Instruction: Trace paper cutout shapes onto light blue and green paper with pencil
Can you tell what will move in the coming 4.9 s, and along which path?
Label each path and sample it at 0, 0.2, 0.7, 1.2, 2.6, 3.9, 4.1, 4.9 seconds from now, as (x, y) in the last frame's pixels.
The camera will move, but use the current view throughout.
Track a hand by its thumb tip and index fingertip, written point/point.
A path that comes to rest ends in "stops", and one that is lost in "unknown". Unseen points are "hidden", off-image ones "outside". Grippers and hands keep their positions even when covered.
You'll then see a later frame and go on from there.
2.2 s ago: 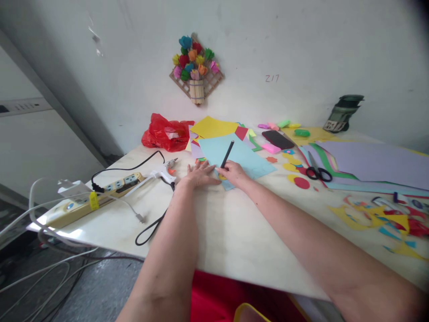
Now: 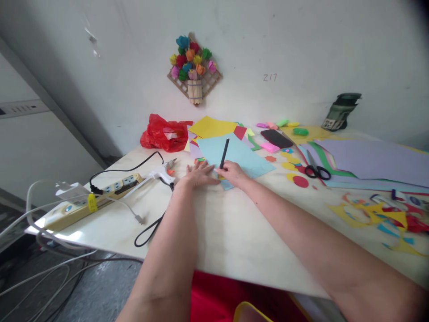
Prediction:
black pencil: (224, 155) (224, 155) (223, 155) (223, 155) (222, 155) (246, 148) (256, 143) (269, 146)
small round yellow paper cutout: (221, 178) (221, 178) (221, 178) (221, 178) (221, 178) (223, 173) (219, 164) (231, 160)
right hand: (215, 170)/(219, 174) (215, 170)/(219, 174) (216, 170)/(218, 173) (217, 171)/(218, 173) (221, 170)/(219, 172) (230, 154)/(227, 159) (242, 144)/(238, 149) (255, 146)/(250, 150)

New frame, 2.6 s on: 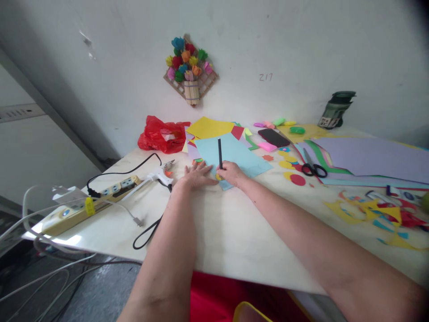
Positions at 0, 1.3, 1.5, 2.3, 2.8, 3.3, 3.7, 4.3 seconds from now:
black pencil: (220, 155) (243, 148) (253, 143) (266, 146) (253, 158) (250, 160) (253, 162) (250, 163)
small round yellow paper cutout: (219, 177) (221, 173) (217, 164) (229, 160) (236, 168) stops
right hand: (218, 171)/(217, 172) (228, 154)/(225, 160) (239, 144)/(235, 149) (251, 146)/(247, 150) (245, 157)/(244, 162) (244, 159)/(246, 162) (242, 160)/(239, 161) (238, 164)/(235, 164)

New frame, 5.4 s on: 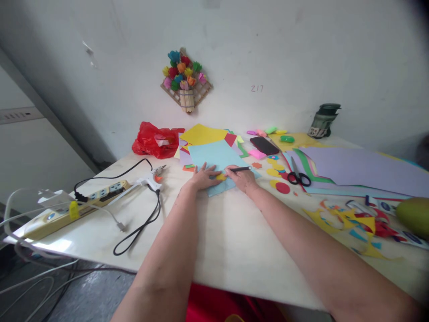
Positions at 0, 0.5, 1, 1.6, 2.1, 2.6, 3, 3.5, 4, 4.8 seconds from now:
black pencil: (239, 170) (236, 170) (235, 171) (235, 172) (235, 171) (242, 170) (247, 169) (243, 171) (247, 166) (240, 161)

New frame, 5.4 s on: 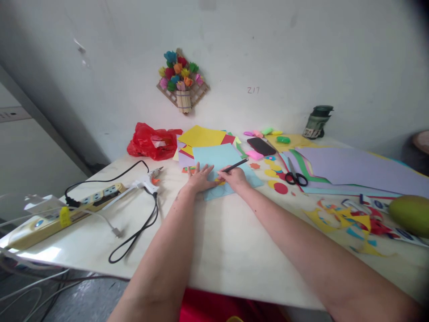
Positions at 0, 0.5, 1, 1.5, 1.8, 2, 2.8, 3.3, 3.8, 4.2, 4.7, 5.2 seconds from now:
black pencil: (233, 166) (232, 166) (229, 165) (227, 166) (227, 166) (226, 167) (225, 165) stops
left hand: (218, 183)/(214, 167) (210, 181)/(214, 177) (210, 182)/(213, 177) (210, 183)/(213, 177) (210, 182)/(214, 179) (209, 183)/(214, 179) (209, 183)/(214, 178) (212, 185)/(214, 179) (211, 186)/(214, 179) stops
right hand: (219, 171)/(220, 173) (218, 172)/(218, 174) (215, 176)/(217, 177) (215, 178)/(216, 178) stops

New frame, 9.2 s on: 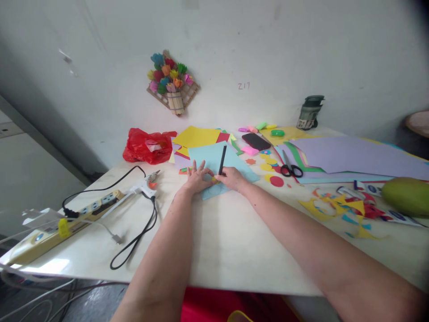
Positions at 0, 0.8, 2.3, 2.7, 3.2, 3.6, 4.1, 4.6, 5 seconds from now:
black pencil: (222, 161) (225, 160) (225, 160) (225, 160) (226, 159) (227, 158) (228, 158) stops

